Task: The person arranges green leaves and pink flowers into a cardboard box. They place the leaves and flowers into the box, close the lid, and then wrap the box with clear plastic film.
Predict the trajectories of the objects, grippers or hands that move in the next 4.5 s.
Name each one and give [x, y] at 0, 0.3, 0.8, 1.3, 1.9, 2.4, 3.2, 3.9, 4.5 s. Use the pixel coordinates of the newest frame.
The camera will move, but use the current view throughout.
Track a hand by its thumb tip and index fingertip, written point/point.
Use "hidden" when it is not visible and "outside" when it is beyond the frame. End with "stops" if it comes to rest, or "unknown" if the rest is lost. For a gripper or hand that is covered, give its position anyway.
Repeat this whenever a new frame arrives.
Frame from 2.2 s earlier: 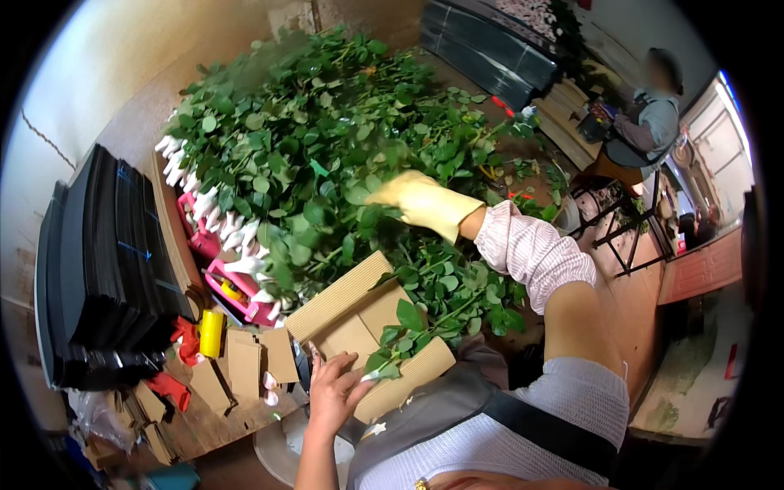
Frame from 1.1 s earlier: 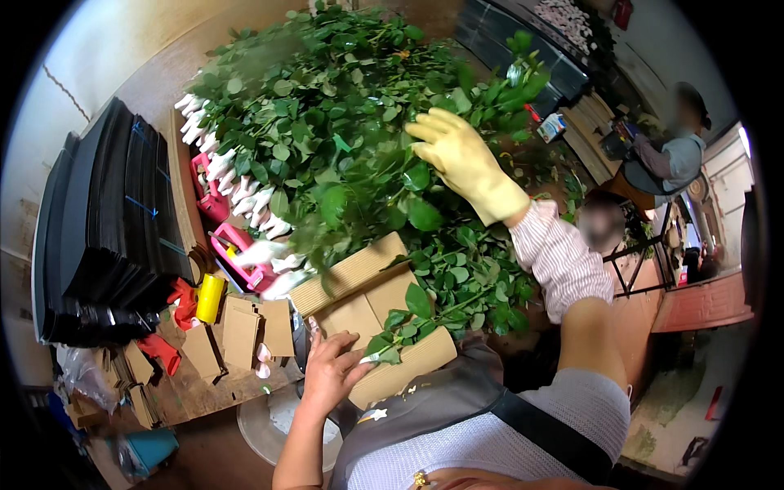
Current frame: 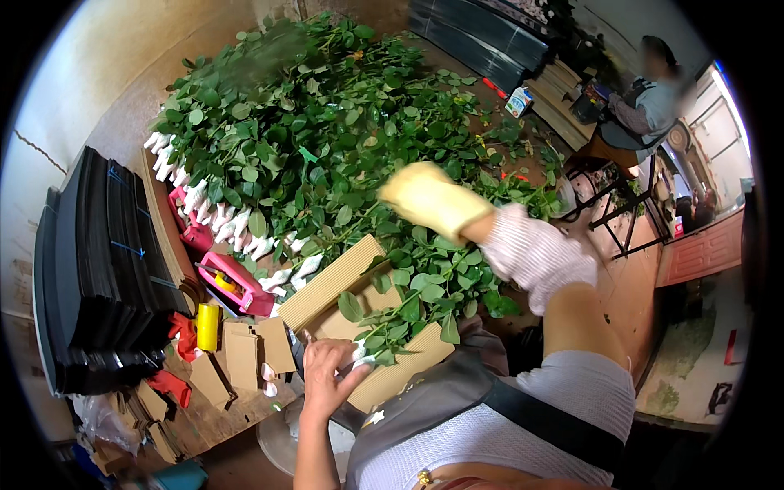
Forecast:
leafy pink rose: hidden hidden [340, 217] [358, 294] [405, 304] stops
leafy pink rose: hidden hidden hidden hidden hidden [340, 206] [283, 205] [410, 267] [404, 285]
left hand: [365, 365]/[352, 348] [362, 362]/[353, 351] [361, 360]/[359, 350] [354, 365]/[354, 358] [357, 361]/[341, 336] [353, 348]/[340, 343] [352, 345]/[344, 338] [354, 342]/[318, 321] [352, 348]/[345, 322]
right hand: [399, 202]/[392, 197] [431, 251]/[414, 236] [372, 198]/[366, 194] [363, 290]/[351, 289] [427, 292]/[416, 278] [364, 197]/[364, 184] [347, 179]/[329, 172] [477, 224]/[458, 222] [404, 210]/[400, 201]

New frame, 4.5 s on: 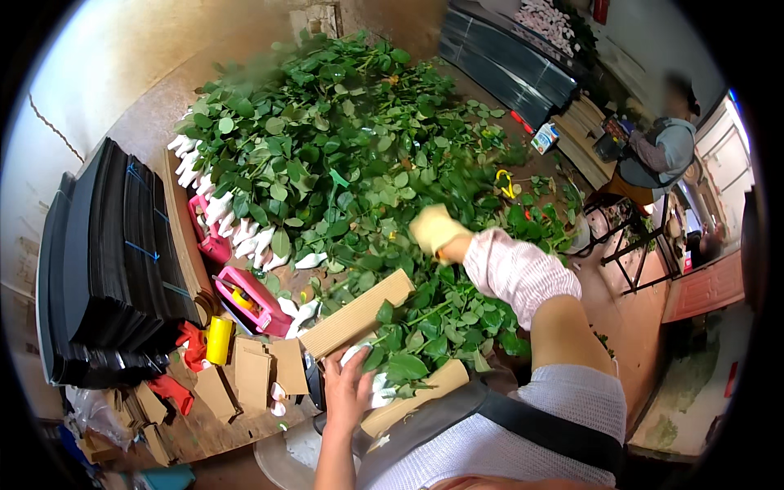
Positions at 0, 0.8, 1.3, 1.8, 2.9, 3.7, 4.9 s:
leafy pink rose: [420, 337] [420, 337] [420, 337] [420, 337] [420, 337] [420, 337] [399, 348]
leafy pink rose: [429, 316] [429, 316] [429, 316] hidden hidden [386, 325] [377, 346]
leafy pink rose: hidden [347, 192] [354, 164] [429, 318] [385, 320] hidden [389, 322]
left hand: [368, 376]/[364, 351] [374, 378]/[367, 353] [364, 370]/[360, 345] [369, 363]/[350, 337] [370, 351]/[348, 344] [305, 396]/[310, 381] [336, 375]/[343, 385]
right hand: [428, 242]/[424, 233] [380, 174]/[368, 168] [402, 147]/[392, 142] [472, 283]/[450, 279] [388, 332]/[391, 316] [384, 333]/[384, 322] [387, 348]/[388, 324]

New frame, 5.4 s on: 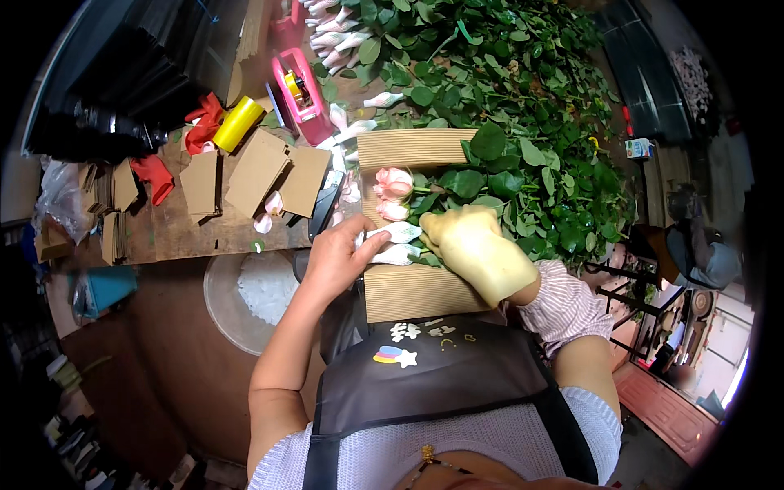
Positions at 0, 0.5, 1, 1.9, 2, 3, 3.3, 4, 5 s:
leafy pink rose: [451, 191] [451, 191] [451, 191] hidden hidden hidden [427, 202] [433, 201] [439, 198]
left hand: [381, 236]/[366, 235] [345, 256]/[331, 262] [337, 252]/[337, 260] [408, 253]/[389, 192] [409, 246]/[392, 194] [406, 224]/[379, 194] [408, 222]/[375, 180] [406, 205]/[393, 188] [308, 191]/[289, 181]
right hand: [433, 238]/[439, 232] [432, 253]/[435, 235] [445, 251]/[443, 250] [431, 237]/[431, 232] [432, 236]/[433, 230] [424, 203]/[434, 197] [432, 202]/[434, 201] [436, 204]/[417, 179] [454, 226]/[446, 197]

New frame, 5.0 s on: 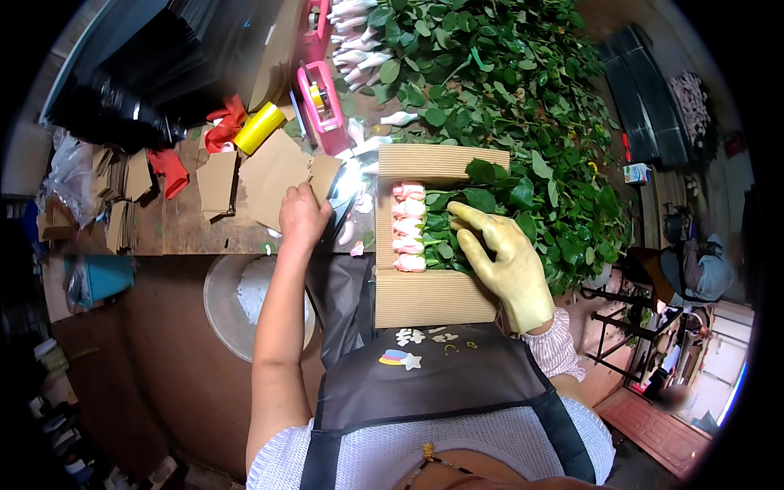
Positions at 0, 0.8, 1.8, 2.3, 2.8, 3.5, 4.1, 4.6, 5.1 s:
corrugated cardboard wrap: [440, 235] [440, 235] [436, 212] [444, 214] [438, 218] stops
small flat cardboard piece: [321, 181] [423, 226] [426, 202] hidden hidden hidden hidden hidden hidden
black stapler: [338, 211] [338, 211] [338, 211] [338, 211] [338, 211] [364, 220] [368, 237] [346, 240] [349, 227]
left hand: [322, 200]/[304, 189] [406, 231]/[407, 204] [420, 199]/[417, 192] [419, 257]/[437, 231] [423, 249]/[428, 233] [366, 253]/[359, 219] [359, 268]/[362, 230] [335, 256]/[333, 239] [356, 260]/[351, 253]
right hand: [463, 236]/[457, 208] [431, 212]/[432, 223] [452, 216]/[461, 212] [453, 201]/[456, 185] [448, 222]/[437, 210] [469, 242]/[441, 213] [474, 239]/[438, 211] [473, 238]/[442, 210] [482, 235]/[442, 206]

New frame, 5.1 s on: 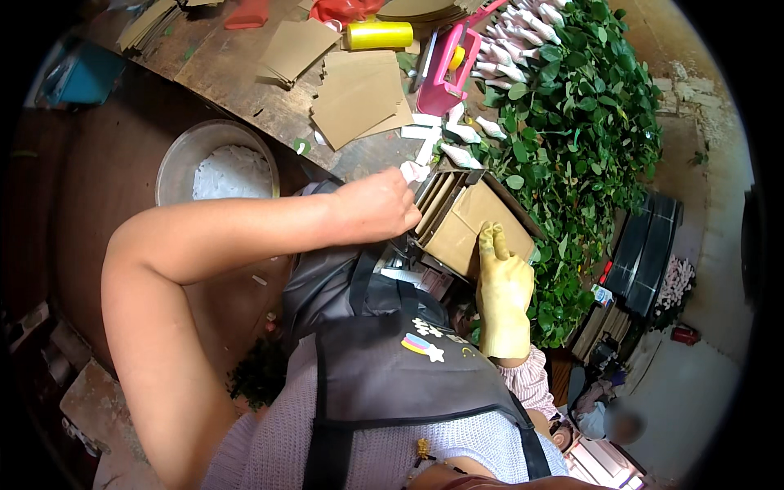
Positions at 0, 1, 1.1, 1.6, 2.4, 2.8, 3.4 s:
corrugated cardboard wrap: [472, 227] [471, 229] [470, 228] [503, 243] [490, 240] [481, 234] [480, 238]
black stapler: [406, 184] [419, 165] [419, 165] [384, 154] [518, 272] [494, 288] [517, 290]
left hand: [392, 218]/[393, 209] [404, 146]/[409, 138] [419, 143]/[424, 136] [360, 152]/[381, 125] [450, 266]/[502, 227] [452, 265]/[489, 230] [460, 276]/[491, 225]
right hand: [498, 266]/[486, 223] [488, 264]/[483, 227] [487, 263]/[482, 227] [473, 277]/[499, 240] [495, 277]/[514, 267] [485, 323]/[498, 302] [504, 315]/[516, 296]

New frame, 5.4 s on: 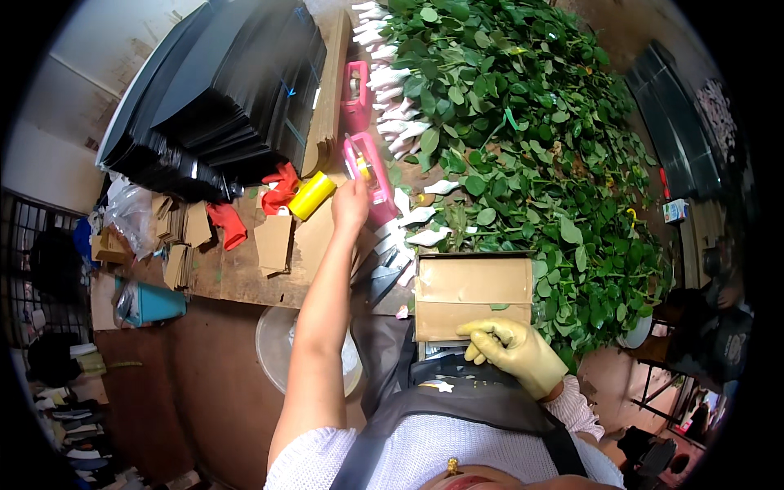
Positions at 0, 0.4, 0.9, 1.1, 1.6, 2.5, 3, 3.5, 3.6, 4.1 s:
corrugated cardboard wrap: [473, 296] [473, 296] [473, 296] [473, 296] [473, 296] [473, 296] [473, 296] [473, 296] [473, 296] [503, 301]
strip of clear tape: hidden [393, 229] [427, 307] [429, 288] hidden hidden hidden hidden hidden hidden
strip of clear tape: hidden hidden hidden [359, 200] [394, 289] [512, 310] [512, 297] [527, 300] [527, 300] hidden
left hand: [366, 181]/[368, 198] [397, 227]/[390, 240] [421, 306]/[399, 306] [367, 207]/[356, 208] [388, 285]/[399, 291] [468, 239]/[473, 231] [523, 229]/[535, 209] [359, 266]/[356, 251] [351, 281]/[348, 269] [395, 296]/[401, 283]
right hand: [477, 336]/[464, 335] [499, 345]/[491, 334] [513, 343]/[504, 332] [479, 341]/[471, 324] [404, 279]/[386, 287] [505, 384]/[480, 390] [502, 340]/[487, 343] [494, 366]/[490, 358] [451, 375]/[446, 354] [437, 358]/[466, 344]

